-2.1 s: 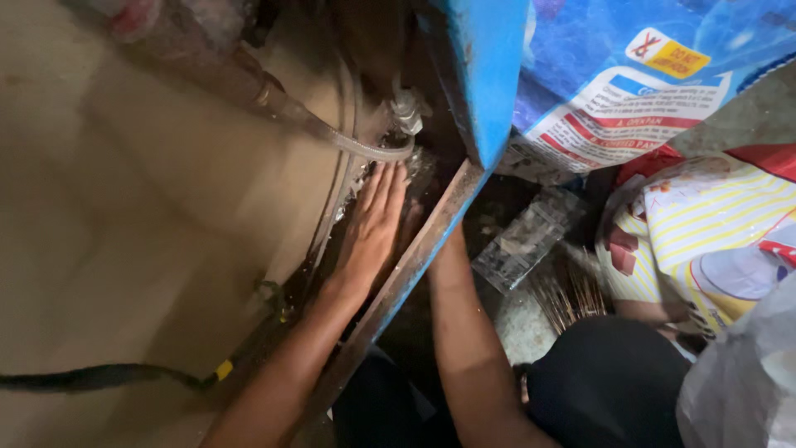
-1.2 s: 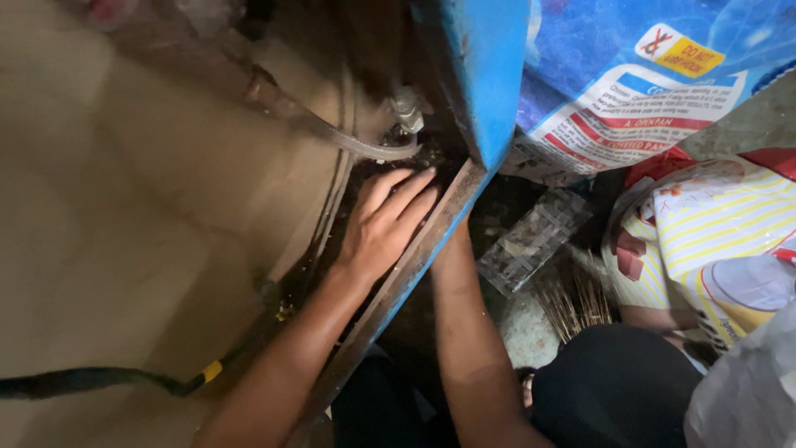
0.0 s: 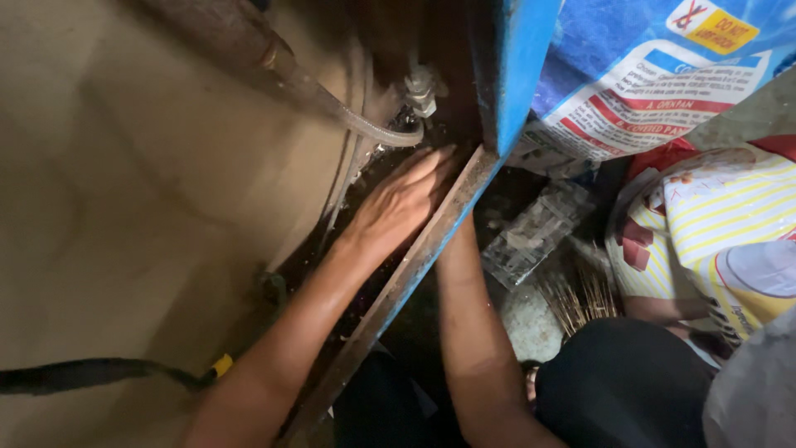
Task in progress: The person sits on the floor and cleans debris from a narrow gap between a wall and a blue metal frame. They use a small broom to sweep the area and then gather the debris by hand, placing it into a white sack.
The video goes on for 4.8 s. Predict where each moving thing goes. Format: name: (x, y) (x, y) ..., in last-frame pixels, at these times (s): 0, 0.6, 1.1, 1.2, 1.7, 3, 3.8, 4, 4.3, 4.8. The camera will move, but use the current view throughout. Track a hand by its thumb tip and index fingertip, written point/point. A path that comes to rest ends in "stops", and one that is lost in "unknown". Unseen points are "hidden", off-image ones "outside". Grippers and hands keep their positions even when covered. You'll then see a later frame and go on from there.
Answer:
handful of dark dirt and debris: hidden hidden hidden hidden hidden (764, 194) (643, 235) (643, 235) hidden hidden
handful of dark dirt and debris: hidden hidden hidden hidden hidden hidden (358, 139) (358, 139) (348, 133) (339, 118)
left hand: (435, 195)/(455, 172) (429, 186)/(445, 157) (432, 184)/(444, 152) (435, 185)/(446, 156) (428, 193)/(429, 174) (293, 384)/(286, 353) (309, 305)/(313, 275) (323, 246)/(336, 211) (344, 202)/(356, 166) (339, 156)/(338, 129)
right hand: (450, 146)/(437, 144) (452, 150)/(438, 145) (452, 151)/(437, 144) (451, 151)/(437, 144) (452, 163)/(439, 152) outside (538, 230)/(527, 231) (429, 205)/(412, 202) (389, 174)/(374, 166) (381, 123)/(368, 110)

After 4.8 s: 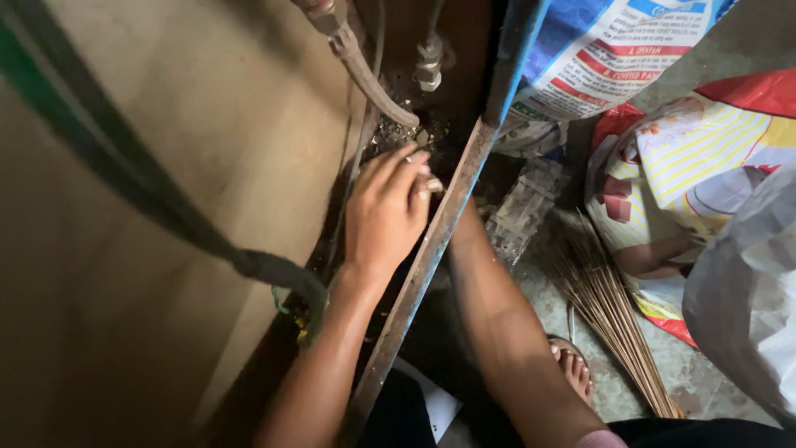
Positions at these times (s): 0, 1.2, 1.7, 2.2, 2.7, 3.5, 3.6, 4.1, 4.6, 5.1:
left hand: (419, 181)/(419, 151) (430, 143)/(397, 96) (415, 165)/(395, 137) (414, 153)/(399, 104) (409, 142)/(396, 87) (429, 120)/(418, 111) (432, 123)/(420, 114) (431, 123)/(418, 117) (408, 128)/(393, 106) (419, 174)/(435, 142)
right hand: (450, 140)/(435, 127) (437, 122)/(420, 98) (441, 125)/(419, 106) (437, 119)/(414, 105) (434, 123)/(410, 108) (417, 119)/(390, 123) (417, 121)/(392, 124) (413, 127)/(389, 130) (419, 129)/(396, 130) (427, 128)/(405, 127)

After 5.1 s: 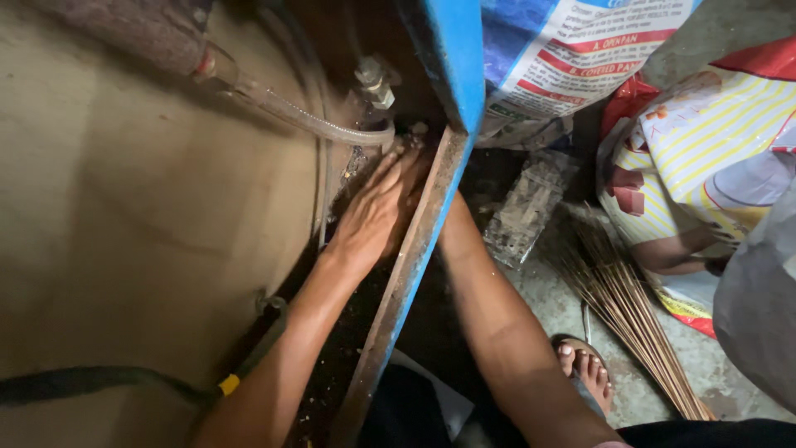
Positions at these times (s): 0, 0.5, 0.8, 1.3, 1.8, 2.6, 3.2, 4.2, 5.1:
thin green wire with yellow tape: (276, 314) (276, 314) (276, 314) (276, 314) (276, 314) outside outside outside outside
handful of dark dirt and debris: (404, 143) (435, 194) (452, 223) (479, 268) hidden hidden hidden hidden hidden
handful of dark dirt and debris: hidden hidden hidden hidden hidden outside (196, 414) (175, 447) outside
left hand: (407, 195)/(420, 162) (408, 178)/(413, 152) (410, 181)/(417, 150) (357, 339)/(352, 303) (332, 422)/(307, 374) outside outside outside outside
right hand: (420, 142)/(398, 143) (425, 141)/(403, 140) (427, 144)/(407, 144) (497, 249)/(473, 240) (769, 378)/outside outside outside outside outside

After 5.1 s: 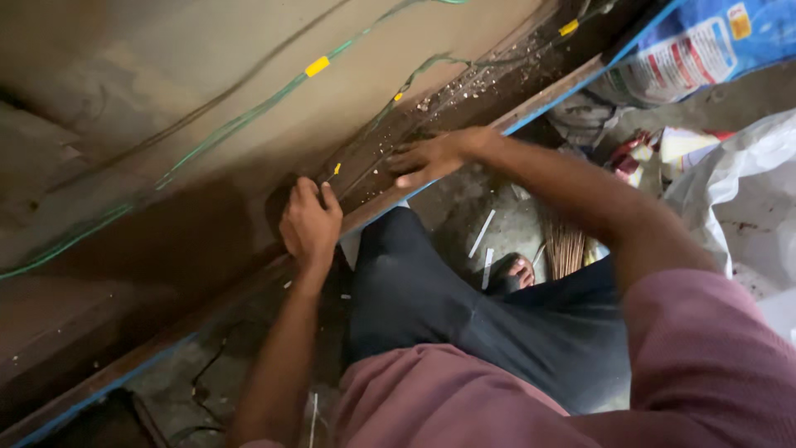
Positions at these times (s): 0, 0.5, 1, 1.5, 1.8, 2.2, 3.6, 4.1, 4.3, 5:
thin green wire with yellow tape: (373, 124) (378, 112) (391, 114) (398, 112) (400, 116) (409, 107) (611, 54) stops
handful of dark dirt and debris: (454, 97) (484, 85) (563, 80) (540, 82) (550, 73) (552, 78) (621, 47) (620, 54) (622, 53) (595, 57)
left hand: (326, 183)/(314, 189) (322, 182)/(310, 191) (324, 186)/(311, 193) (328, 183)/(315, 188) (329, 190)/(318, 197) (330, 179)/(319, 187) (650, 68)/(612, 73) (659, 64)/(625, 63) (677, 54)/(643, 68) (647, 64)/(587, 96)
right hand: (408, 187)/(395, 164) (392, 156)/(404, 146) (459, 103)/(467, 94) (470, 156)/(467, 146) (514, 104)/(517, 91) (485, 139)/(484, 129) (604, 91)/(590, 78) (610, 84)/(595, 74) (608, 83)/(593, 75) (615, 82)/(598, 71)

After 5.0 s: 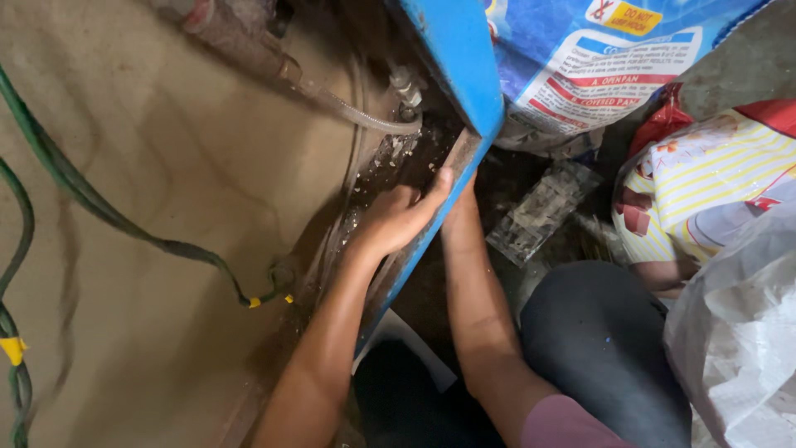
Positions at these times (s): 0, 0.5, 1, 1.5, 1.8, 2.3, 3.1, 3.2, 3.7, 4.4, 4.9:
handful of dark dirt and debris: (396, 156) (379, 205) (392, 152) (375, 185) (405, 141) (405, 141) (454, 118) (456, 116) (430, 123) (438, 116) hidden
left hand: (444, 169)/(412, 201) (450, 115)/(469, 148) (380, 220)/(370, 272) (409, 121)/(444, 134) (366, 247)/(357, 281) (374, 234)/(365, 198) (458, 139)/(446, 101) (454, 141)/(443, 108) (443, 165)/(455, 137) (426, 150)/(434, 121) (448, 146)/(464, 124)
right hand: (469, 135)/(447, 124) (478, 128)/(450, 114) (500, 120)/(469, 103) (507, 120)/(470, 104) (519, 111)/(490, 89) (532, 109)/(510, 88) (505, 111)/(484, 97) stops

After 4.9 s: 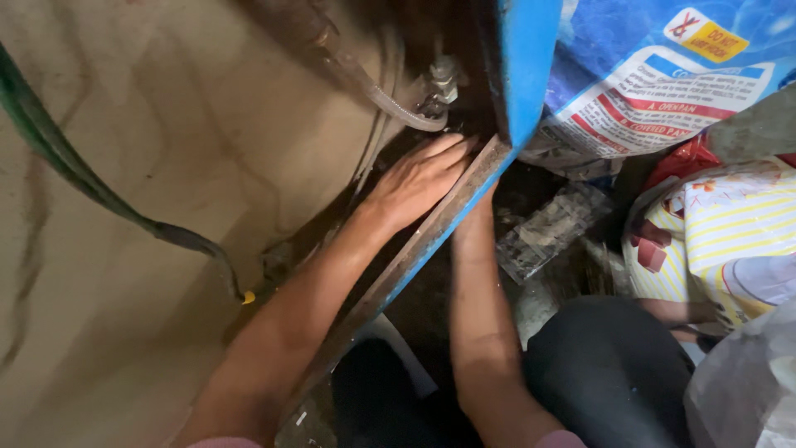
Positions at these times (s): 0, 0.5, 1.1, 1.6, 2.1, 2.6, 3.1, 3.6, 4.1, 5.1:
handful of dark dirt and debris: hidden hidden hidden hidden hidden (436, 154) (428, 155) hidden hidden (449, 216)
left hand: (455, 177)/(475, 155) (441, 175)/(451, 160) (434, 172)/(445, 162) (419, 166)/(442, 148) (435, 157)/(438, 133) (426, 158)/(412, 134) (434, 169)/(411, 128) (423, 175)/(430, 146) (412, 183)/(415, 156) (331, 244)/(314, 230)
right hand: (496, 137)/(477, 122) (495, 134)/(477, 120) (483, 136)/(467, 125) (478, 134)/(461, 125) (471, 133)/(455, 126) (467, 141)/(451, 135) (464, 143)/(449, 139) (461, 147)/(446, 144) (455, 143)/(442, 141) (474, 215)/(463, 183)

